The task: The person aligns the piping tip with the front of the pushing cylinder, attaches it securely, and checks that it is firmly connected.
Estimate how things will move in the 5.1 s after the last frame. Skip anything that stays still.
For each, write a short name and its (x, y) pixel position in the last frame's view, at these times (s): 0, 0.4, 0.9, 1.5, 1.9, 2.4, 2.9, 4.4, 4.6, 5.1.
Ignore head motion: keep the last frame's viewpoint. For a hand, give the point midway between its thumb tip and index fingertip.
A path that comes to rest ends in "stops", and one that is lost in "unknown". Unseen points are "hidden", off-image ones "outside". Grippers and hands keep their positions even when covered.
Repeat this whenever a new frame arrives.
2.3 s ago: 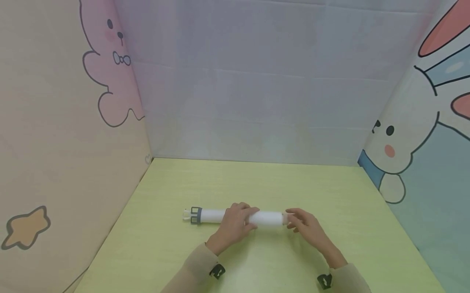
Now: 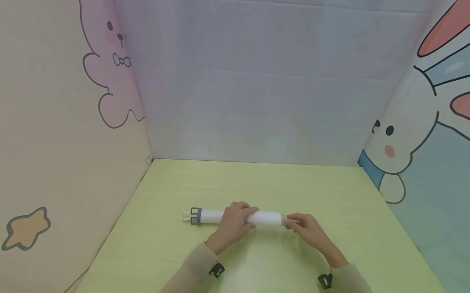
beige piping tip: (287, 220) (286, 218) (287, 218) (286, 217) (287, 217) (287, 218) (287, 218) (300, 216) (305, 215) (308, 217)
white piping cylinder with beige handle: (257, 217) (256, 217) (256, 217) (256, 217) (256, 216) (256, 216) (256, 217) (271, 216) (276, 215) (279, 215)
left hand: (256, 218) (255, 217) (255, 217) (255, 217) (255, 217) (255, 217) (256, 217) (270, 215) (275, 215) (279, 215)
right hand: (283, 220) (282, 217) (280, 220) (280, 219) (281, 220) (281, 218) (281, 219) (294, 216) (298, 215) (303, 215)

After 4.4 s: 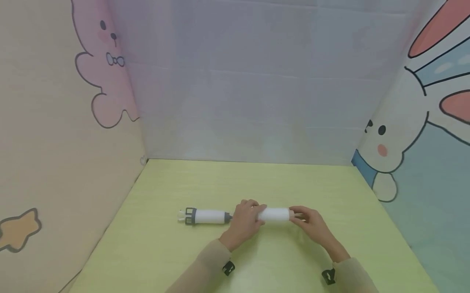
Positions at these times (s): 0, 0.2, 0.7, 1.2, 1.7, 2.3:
right hand: (288, 215) (293, 214) stops

